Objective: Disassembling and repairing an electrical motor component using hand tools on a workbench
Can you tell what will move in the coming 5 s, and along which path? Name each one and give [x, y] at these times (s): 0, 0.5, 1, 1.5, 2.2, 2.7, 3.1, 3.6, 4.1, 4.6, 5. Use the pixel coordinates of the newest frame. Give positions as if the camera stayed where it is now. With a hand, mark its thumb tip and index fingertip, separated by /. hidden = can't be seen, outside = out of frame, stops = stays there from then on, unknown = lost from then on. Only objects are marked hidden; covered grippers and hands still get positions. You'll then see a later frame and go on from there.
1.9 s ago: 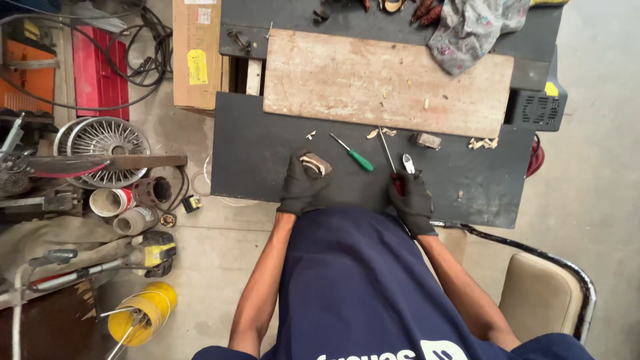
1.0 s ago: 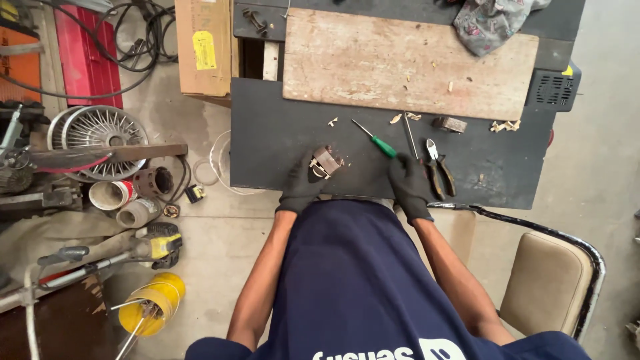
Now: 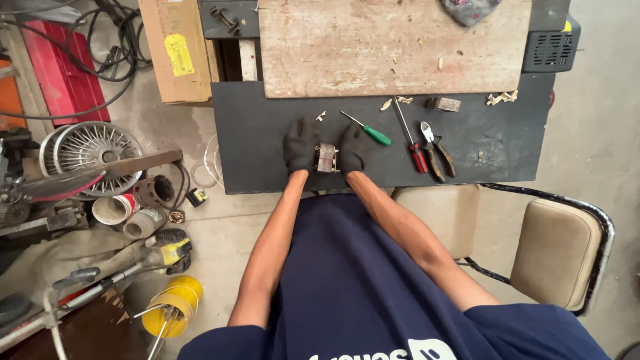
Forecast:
small laminated metal stator core: [326, 158] [326, 155] [327, 153] [320, 158] [322, 159] [324, 153] [327, 152] [327, 158] [329, 159] [331, 156] [333, 147]
green-handled screwdriver: [367, 129] [367, 129] [367, 129] [367, 129] [367, 129] [367, 129] [367, 129] [364, 140] [352, 165] [343, 157] [355, 153]
cream plastic stator insulator: hidden hidden hidden [329, 162] hidden hidden [338, 154] [336, 152] [336, 153] [330, 145] [334, 142]
left hand: [306, 114]/[310, 126] [316, 113]/[323, 126] [314, 113]/[325, 124] [298, 117]/[315, 128] [304, 127]/[315, 132] [306, 126]/[317, 132] [305, 136]/[307, 127] [332, 168]/[321, 140] [306, 120]/[306, 128] [309, 123]/[316, 130] [304, 124]/[319, 129]
right hand: [352, 130]/[345, 141] [345, 123]/[340, 141] [342, 131]/[341, 147] [340, 127]/[337, 143] [333, 152]/[343, 143] [346, 138]/[341, 152] [374, 121]/[378, 122] [361, 149]/[366, 140] [350, 167]/[342, 154] [334, 151]/[334, 151] [329, 157]/[330, 149]

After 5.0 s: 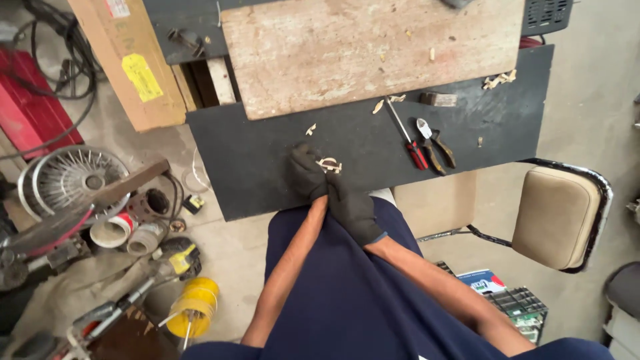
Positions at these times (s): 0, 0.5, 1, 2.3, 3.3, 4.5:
small laminated metal stator core: [328, 170] [328, 174] [335, 184] hidden [325, 182] [320, 171]
green-handled screwdriver: [351, 169] [366, 164] [371, 141] stops
cream plastic stator insulator: [329, 165] [330, 165] [339, 173] hidden [325, 182] hidden
left hand: [295, 152]/[311, 153] [294, 147]/[308, 150] [336, 155]/[329, 150] [307, 157]/[310, 170] [304, 147]/[312, 152] [303, 138]/[302, 155]
right hand: [326, 182]/[326, 172] [366, 177]/[370, 161] [374, 150]/[370, 134] [309, 186]/[313, 165] [318, 187]/[326, 168] [311, 162]/[306, 149]

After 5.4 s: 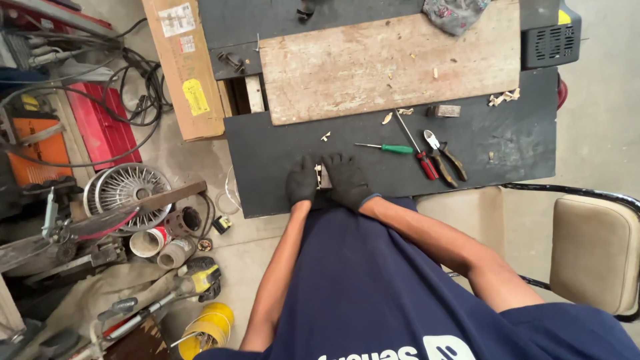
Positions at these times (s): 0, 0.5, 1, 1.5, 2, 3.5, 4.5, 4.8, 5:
left hand: [306, 169]/[307, 153] [310, 154]/[302, 159] [311, 149]/[307, 160] [318, 172]/[315, 177] [318, 175]/[316, 179] [319, 174]/[318, 178] [321, 177]/[320, 179] [316, 179]/[318, 182] [312, 184]/[316, 184]
right hand: [323, 193]/[322, 155] [319, 196]/[319, 156] [321, 193]/[321, 158] [337, 197]/[340, 180] [324, 184]/[325, 174] [325, 194]/[326, 180] [332, 166]/[341, 171] [328, 184]/[329, 194] [333, 182]/[333, 193]

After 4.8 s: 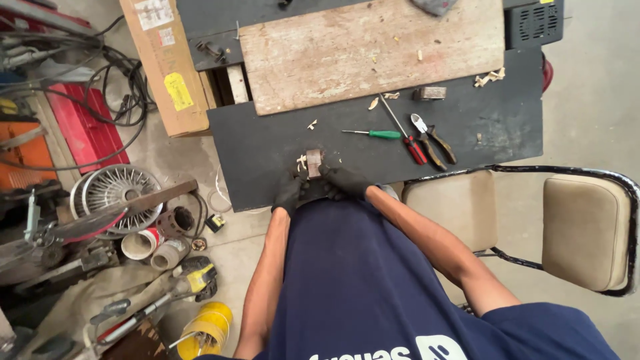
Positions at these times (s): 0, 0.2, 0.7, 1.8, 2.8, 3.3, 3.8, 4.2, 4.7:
small laminated metal stator core: [314, 163] [314, 161] [315, 163] [318, 156] [323, 156] [300, 160] [290, 170] [289, 169] [273, 163]
long red-handled screwdriver: [404, 132] [404, 132] [404, 132] [404, 132] [404, 132] [399, 126] [396, 129] [334, 170] [305, 166]
cream plastic stator insulator: [302, 163] [302, 161] [303, 165] [308, 160] [325, 145] [308, 153] [291, 161] [288, 160] [272, 156]
left hand: [305, 170]/[308, 173] [302, 175]/[306, 175] [307, 169]/[309, 175] [302, 172]/[306, 171] [325, 162]/[313, 141] [310, 152]/[296, 150] [275, 163]/[270, 157] [274, 164]/[270, 162] [293, 164]/[263, 155]
right hand: [317, 174]/[319, 183] [322, 171]/[323, 183] [318, 167]/[321, 180] [326, 162]/[330, 172] [339, 151]/[341, 165] [401, 148]/[403, 128] [390, 150]/[396, 140] [331, 177]/[330, 168] [318, 175]/[312, 166]

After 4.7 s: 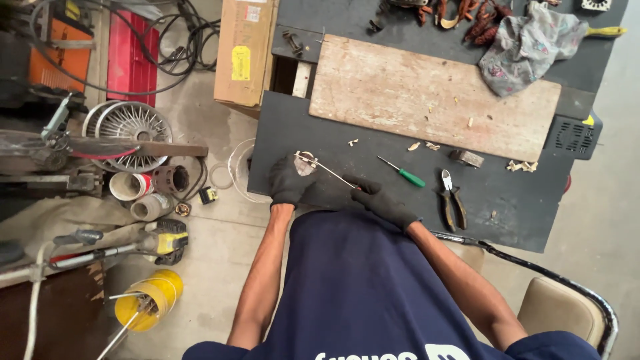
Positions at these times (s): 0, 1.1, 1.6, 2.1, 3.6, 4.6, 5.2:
small laminated metal stator core: [304, 165] [317, 170] stops
long red-handled screwdriver: [340, 179] [336, 175] [333, 164] [323, 172] [332, 191] [325, 168] [342, 185]
cream plastic stator insulator: [306, 158] [320, 164] [320, 163] [322, 163] [323, 157] stops
left hand: [323, 173]/[299, 154] [327, 183]/[306, 153] [332, 180]/[306, 154] [311, 170]/[303, 155] [328, 184]/[310, 146] [322, 180]/[305, 155] [328, 179]/[311, 151]
right hand: [350, 191]/[345, 181] [336, 188]/[333, 177] [331, 166]/[328, 164] [315, 174]/[325, 178] [329, 191]/[330, 190] [324, 165]/[327, 165] [345, 196]/[346, 193]

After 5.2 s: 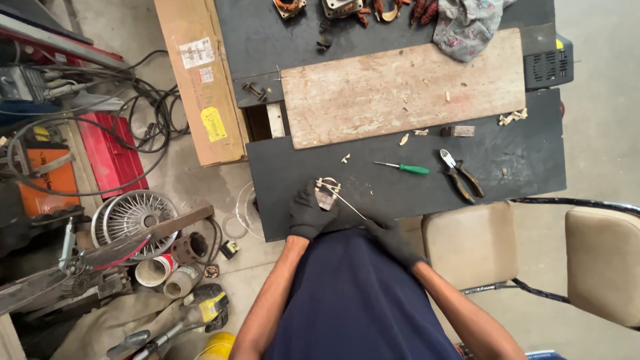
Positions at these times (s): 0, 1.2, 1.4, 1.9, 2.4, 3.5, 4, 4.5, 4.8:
long red-handled screwdriver: [355, 210] [351, 203] [354, 207] [354, 202] [353, 211] [335, 181] [343, 178] [374, 189] [411, 174]
cream plastic stator insulator: [327, 185] [326, 182] [326, 183] [327, 181] [328, 181] [289, 150] [283, 141] [337, 183] [377, 189]
left hand: [338, 206]/[312, 184] [342, 203]/[313, 185] [344, 204]/[312, 185] [343, 205]/[311, 186] [343, 203]/[308, 187] [292, 149]/[288, 143] [289, 137]/[300, 126] [340, 179]/[341, 161] [378, 189]/[367, 170]
right hand: [361, 218]/[360, 213] [350, 208]/[357, 208] [361, 208]/[362, 211] [359, 207]/[360, 209] [355, 213]/[361, 213] [321, 207]/[330, 182] [342, 194]/[348, 176] [378, 201]/[379, 189] [405, 190]/[398, 186]

